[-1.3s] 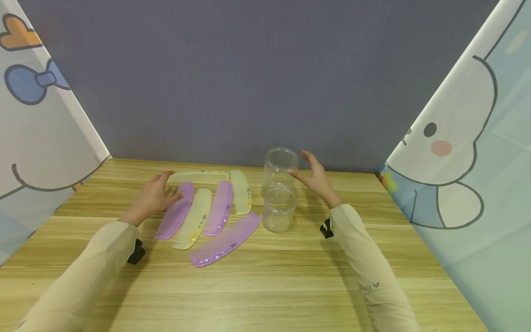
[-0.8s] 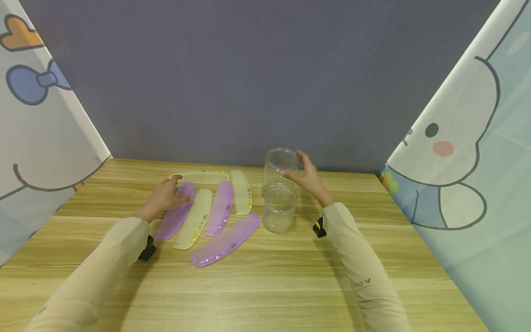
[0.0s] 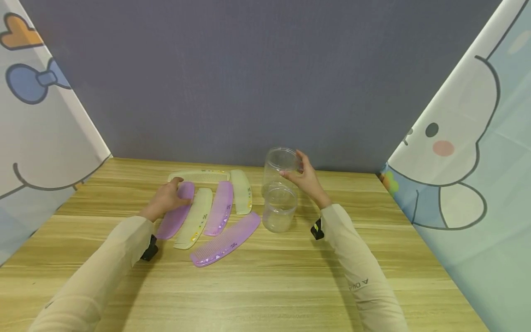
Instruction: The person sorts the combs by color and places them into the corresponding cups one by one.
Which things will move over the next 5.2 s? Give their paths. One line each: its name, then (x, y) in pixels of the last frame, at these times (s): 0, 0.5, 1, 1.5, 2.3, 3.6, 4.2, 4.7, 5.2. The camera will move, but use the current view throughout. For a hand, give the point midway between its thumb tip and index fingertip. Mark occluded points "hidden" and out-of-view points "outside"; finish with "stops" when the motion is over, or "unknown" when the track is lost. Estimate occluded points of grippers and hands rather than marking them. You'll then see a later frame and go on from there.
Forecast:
purple comb: (177, 212) (176, 213) (176, 211) (176, 208) (178, 194) (209, 155) (231, 144) (246, 132) (255, 122)
left hand: (180, 192) (181, 193) (181, 192) (174, 186) (173, 170) (199, 132) (222, 122) (235, 112) (241, 103)

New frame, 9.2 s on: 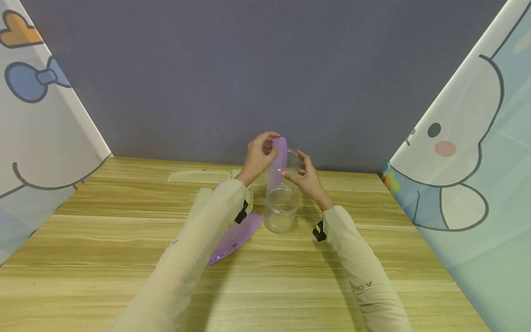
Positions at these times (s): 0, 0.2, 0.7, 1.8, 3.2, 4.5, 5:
purple comb: (223, 186) (223, 186) (223, 186) (223, 186) (223, 186) (223, 186) (221, 209)
left hand: (278, 140) (278, 141) (274, 141) (269, 141) (238, 169) (225, 188) (225, 189)

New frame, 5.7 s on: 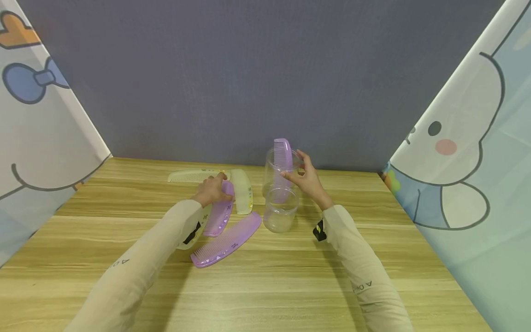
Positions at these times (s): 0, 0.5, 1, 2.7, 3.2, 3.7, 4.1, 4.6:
purple comb: (221, 209) (221, 208) (222, 207) (223, 191) (226, 175) (232, 159) (238, 148) (245, 133)
left hand: (225, 189) (226, 188) (224, 185) (220, 160) (219, 146) (223, 130) (227, 118) (234, 104)

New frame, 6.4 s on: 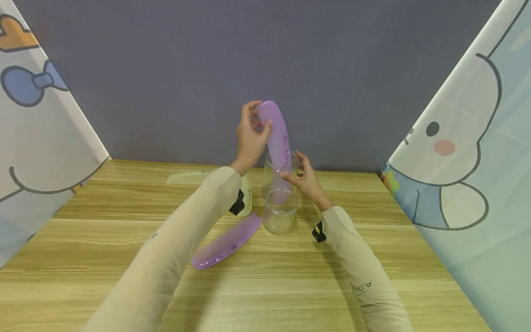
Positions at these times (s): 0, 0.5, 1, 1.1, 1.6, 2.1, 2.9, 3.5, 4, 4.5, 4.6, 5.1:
purple comb: (277, 136) (282, 150) (282, 162) (282, 163) (282, 165) stops
left hand: (264, 110) (273, 127) (278, 138) (278, 139) (278, 143) (275, 146) (273, 145) (268, 148) (258, 172) (246, 198) (244, 202) (238, 220)

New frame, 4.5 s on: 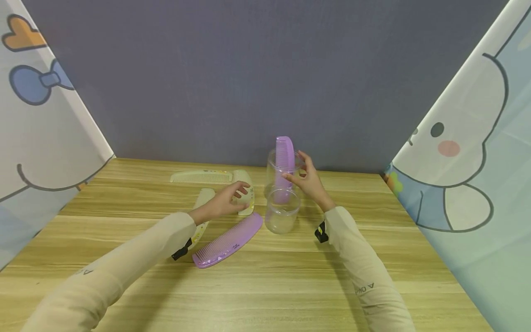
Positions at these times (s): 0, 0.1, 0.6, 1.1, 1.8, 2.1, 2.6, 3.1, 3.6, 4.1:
left hand: (247, 197) (245, 201) (239, 219) (240, 229) (243, 235) (244, 235) (245, 236) (243, 230) (242, 223) (239, 212)

